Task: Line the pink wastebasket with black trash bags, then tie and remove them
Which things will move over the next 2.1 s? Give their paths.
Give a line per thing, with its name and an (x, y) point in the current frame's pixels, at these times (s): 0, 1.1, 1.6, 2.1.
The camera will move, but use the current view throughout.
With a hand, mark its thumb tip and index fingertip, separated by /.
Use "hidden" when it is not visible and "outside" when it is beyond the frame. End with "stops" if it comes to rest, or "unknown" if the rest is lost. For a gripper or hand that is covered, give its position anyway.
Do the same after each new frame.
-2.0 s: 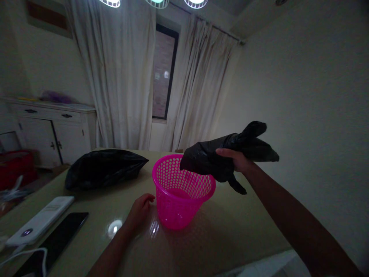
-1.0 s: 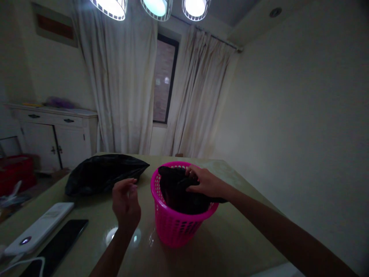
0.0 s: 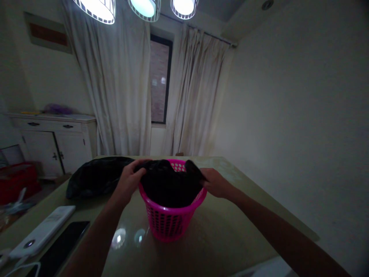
black trash bag: (171, 185) (158, 212) (149, 215) (163, 209)
right hand: (200, 181)/(195, 182) (210, 190)/(211, 179) (217, 193)/(208, 190) (215, 188)/(209, 184)

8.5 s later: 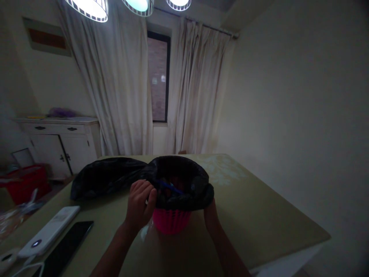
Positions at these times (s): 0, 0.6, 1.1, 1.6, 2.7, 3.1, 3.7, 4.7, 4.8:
black trash bag: (178, 185) (188, 186) (179, 186) (187, 193) (182, 193) (181, 201) (181, 201) (177, 200) (177, 200)
left hand: (153, 190)/(156, 197) (163, 191)/(162, 200) (149, 167)/(141, 166) unknown
right hand: (204, 190)/(198, 182) (211, 158)/(191, 145) (205, 155)/(206, 141) (165, 182)/(164, 179) (198, 165)/(190, 165) (167, 188)/(172, 183) (171, 174)/(173, 171) (171, 171)/(176, 178) (171, 170)/(174, 177)

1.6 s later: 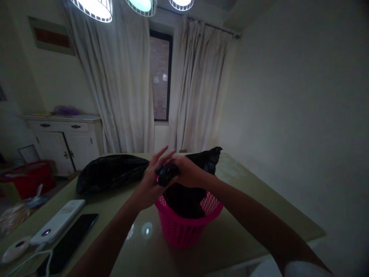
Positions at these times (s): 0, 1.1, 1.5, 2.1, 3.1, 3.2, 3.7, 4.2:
black trash bag: (187, 189) (183, 188) (182, 195) (182, 196) (178, 195) stops
right hand: (167, 178)/(166, 176) (198, 162)/(190, 162) (169, 183)/(173, 179) (172, 170)/(175, 168) (173, 167)/(177, 175) (173, 167)/(176, 174) (177, 161)/(176, 170) (205, 173)/(207, 179)

